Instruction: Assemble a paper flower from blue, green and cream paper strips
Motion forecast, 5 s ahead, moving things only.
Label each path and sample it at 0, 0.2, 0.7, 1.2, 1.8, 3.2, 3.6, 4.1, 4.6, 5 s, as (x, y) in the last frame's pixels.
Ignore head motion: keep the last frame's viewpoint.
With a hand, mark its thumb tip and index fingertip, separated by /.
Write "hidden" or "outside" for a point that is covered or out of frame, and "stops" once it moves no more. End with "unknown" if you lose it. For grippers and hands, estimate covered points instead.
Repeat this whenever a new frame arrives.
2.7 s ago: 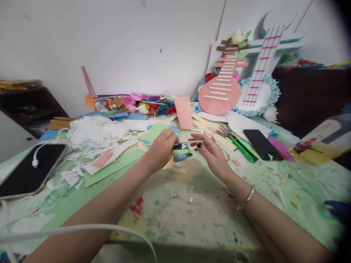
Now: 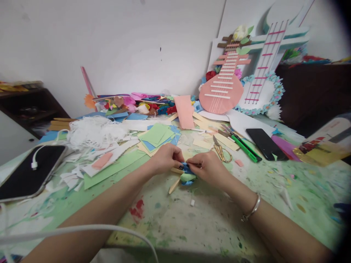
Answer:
blue, green and cream paper flower: (186, 175) (186, 176) (192, 172) (192, 170) (194, 166) (194, 174) (193, 168) (191, 171) stops
thin wooden stick: (189, 164) (189, 164) (187, 162) (191, 163) (203, 156) (196, 174) (191, 162) (182, 178) (175, 183) (184, 188)
left hand: (182, 166)/(183, 165) (183, 168)/(183, 166) (177, 170)/(178, 157) (181, 171)/(184, 161) (179, 161)/(184, 159) (183, 162)/(188, 162) (182, 156)/(179, 159) (189, 162)/(194, 158) (192, 162)/(193, 157) (189, 163)/(186, 160)
right hand: (192, 165)/(194, 174) (191, 166)/(194, 175) (202, 160)/(192, 161) (204, 160)/(192, 160) (222, 146)/(217, 148) (193, 160)/(197, 165) (195, 153)/(194, 158) (191, 157)/(190, 161) (192, 159)/(195, 164) (192, 162)/(194, 164)

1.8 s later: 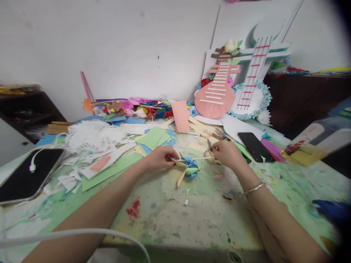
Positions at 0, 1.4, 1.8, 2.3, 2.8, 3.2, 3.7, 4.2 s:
blue, green and cream paper flower: (188, 167) (187, 175) (186, 169) (185, 172) stops
thin wooden stick: (197, 159) (189, 175) (185, 164) (176, 179) (170, 184) (178, 188) stops
left hand: (174, 163)/(179, 161) (177, 163)/(182, 164) (177, 158)/(174, 161) (183, 164)/(188, 160) (186, 164)/(187, 159) (183, 165)/(180, 162) (182, 164)/(177, 163) (178, 165)/(179, 163)
right hand: (214, 149)/(210, 150) (187, 161)/(191, 167) (189, 155)/(189, 160) (185, 159)/(184, 163) (186, 161)/(189, 166) (186, 163)/(187, 165) stops

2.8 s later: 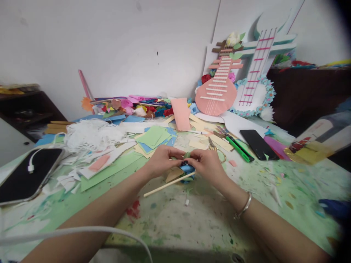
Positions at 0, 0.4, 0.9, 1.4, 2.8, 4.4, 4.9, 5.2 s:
blue, green and cream paper flower: (185, 170) (185, 170) (183, 170) (184, 171) (184, 174) (186, 162) stops
thin wooden stick: (170, 183) (178, 188) (178, 185) (179, 186) (171, 186) hidden hidden hidden
left hand: (186, 163)/(188, 158) (184, 164)/(181, 161) (182, 164)/(178, 162) (178, 165)/(179, 162) (183, 163)/(183, 162) (181, 155)/(182, 149) stops

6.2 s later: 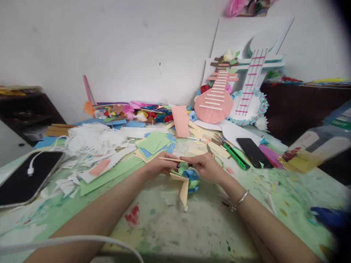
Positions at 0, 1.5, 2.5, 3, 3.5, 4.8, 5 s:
blue, green and cream paper flower: (188, 180) (188, 183) (186, 189) (180, 177) (184, 177) (184, 183) (184, 181)
thin wooden stick: (175, 160) (178, 167) (172, 176) (188, 159) (190, 156) (198, 164) (199, 165)
left hand: (178, 169)/(185, 165) (184, 164)/(181, 170) (180, 174)/(181, 178) (180, 165)/(179, 166) (181, 167)/(176, 163) (180, 172)/(176, 170) (179, 172)/(176, 170)
right hand: (196, 165)/(182, 157) (189, 166)/(184, 166) (187, 171)/(188, 177) (201, 155)/(194, 146) (187, 160)/(186, 155) (184, 168)/(183, 173) (184, 166)/(184, 173)

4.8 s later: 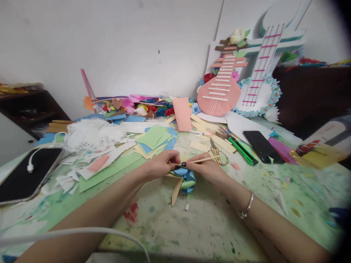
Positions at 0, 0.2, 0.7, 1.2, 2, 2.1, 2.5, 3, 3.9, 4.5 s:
blue, green and cream paper flower: (185, 180) (185, 178) (186, 181) (187, 162) (186, 163) (186, 164) (186, 163) (184, 168) stops
thin wooden stick: (201, 160) (201, 161) (202, 161) (211, 157) (200, 153) (198, 154) (201, 154) (201, 159) (196, 158) (192, 157)
left hand: (181, 168)/(177, 166) (180, 168)/(176, 166) (183, 168)/(181, 168) (180, 147)/(173, 139) (180, 146)/(180, 146) (179, 144)/(180, 148) (188, 160)/(185, 144) (182, 151)/(182, 151) (184, 154)/(181, 152) (186, 155)/(182, 145)
right hand: (185, 165)/(184, 170) (185, 162)/(185, 170) (185, 164)/(186, 169) (193, 150)/(193, 156) (195, 150)/(193, 153) (193, 151)/(192, 153) (194, 151)/(192, 152) (191, 156)/(189, 155) (190, 157)/(190, 154) (191, 159)/(191, 155)

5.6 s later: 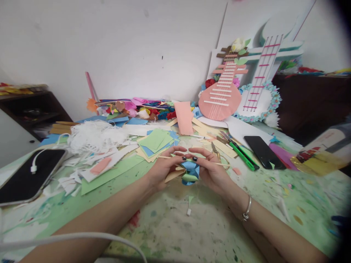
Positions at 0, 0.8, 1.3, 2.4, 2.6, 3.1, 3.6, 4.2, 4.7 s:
blue, green and cream paper flower: (189, 172) (180, 162) (187, 176) (186, 174) (187, 175) stops
thin wooden stick: (194, 161) (243, 147) (192, 165) (190, 166) (192, 165) (192, 165) (191, 165) stops
left hand: (187, 157)/(186, 149) (181, 160)/(179, 150) (188, 174)/(187, 168) (182, 163)/(184, 162) (183, 163)/(183, 164) (185, 165)/(186, 163) (189, 170)/(192, 163) (186, 173)/(189, 169) (186, 174)/(186, 171)
right hand: (195, 158)/(191, 149) (250, 130)/(236, 132) (190, 166)/(190, 161) (191, 168)/(187, 160) (192, 168)/(188, 164) (193, 167)/(194, 165) (193, 169)/(199, 166) (192, 167)/(194, 164) (192, 167)/(192, 164)

